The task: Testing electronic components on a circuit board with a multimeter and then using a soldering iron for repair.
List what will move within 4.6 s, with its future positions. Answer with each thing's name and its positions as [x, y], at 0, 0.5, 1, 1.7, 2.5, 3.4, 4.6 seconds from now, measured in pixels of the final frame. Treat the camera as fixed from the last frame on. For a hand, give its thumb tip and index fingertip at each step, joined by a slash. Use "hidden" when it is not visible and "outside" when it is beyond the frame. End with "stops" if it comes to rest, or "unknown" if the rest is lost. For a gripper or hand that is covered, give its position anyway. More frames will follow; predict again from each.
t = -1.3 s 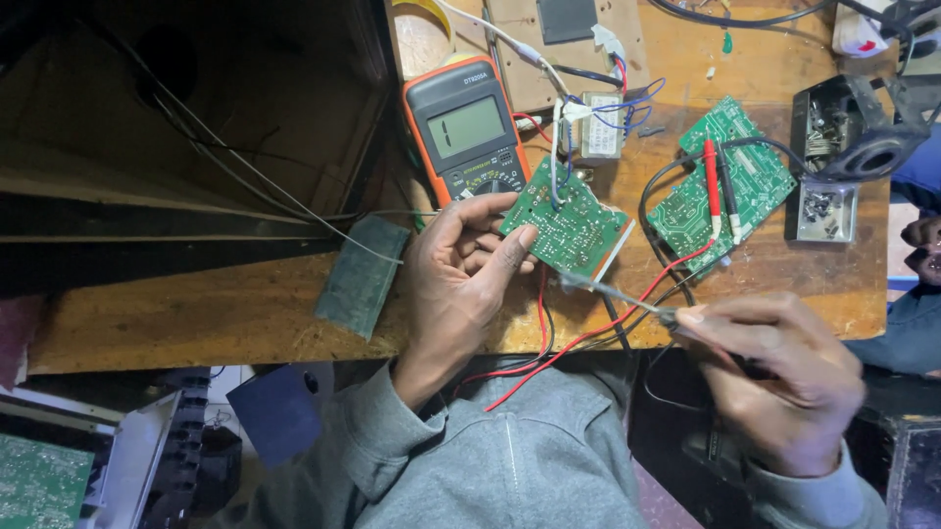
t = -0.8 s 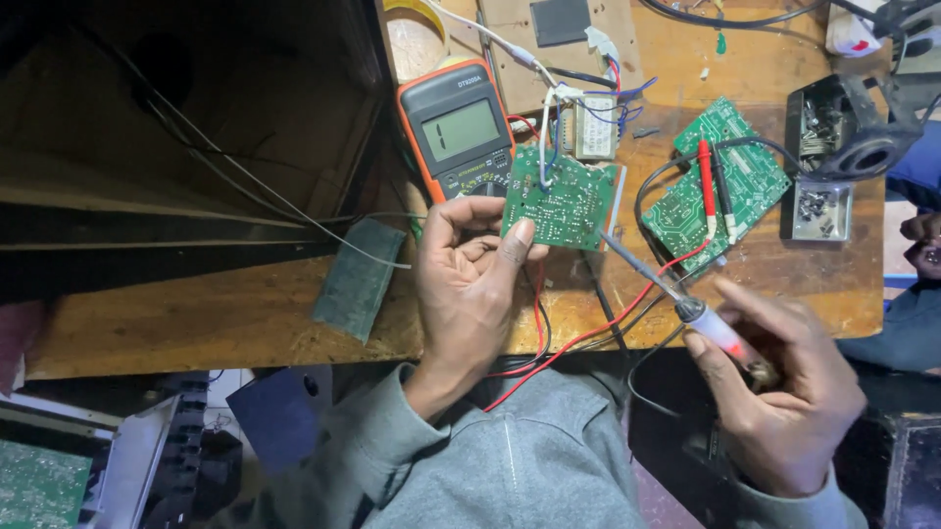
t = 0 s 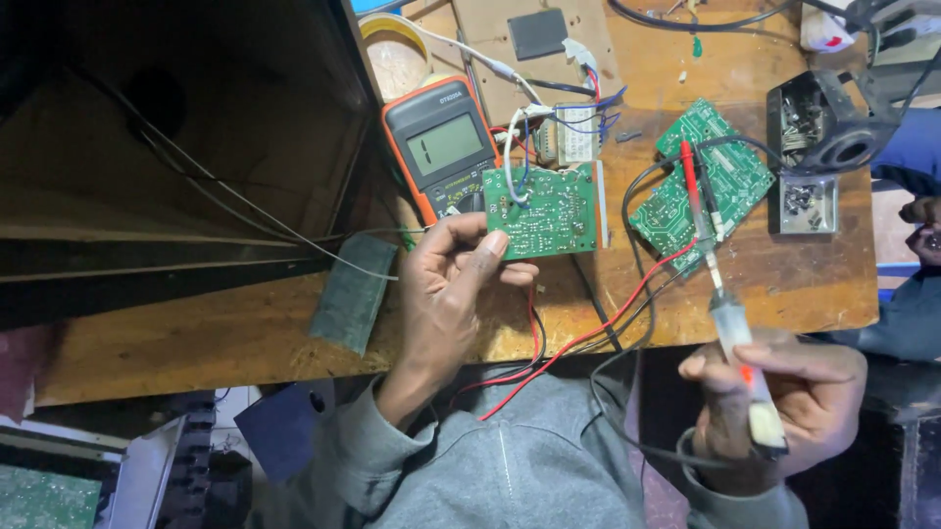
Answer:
soldering iron with translucent white handle: [726, 310] [609, 357] [611, 371] [608, 389] [612, 407] [611, 412] [615, 400]
right hand: [713, 367]/[751, 351] [611, 394]/[626, 372] [604, 397]/[621, 386] [595, 411]/[618, 412] [600, 430]/[618, 431] [599, 433]/[614, 423] [620, 436]/[635, 409]

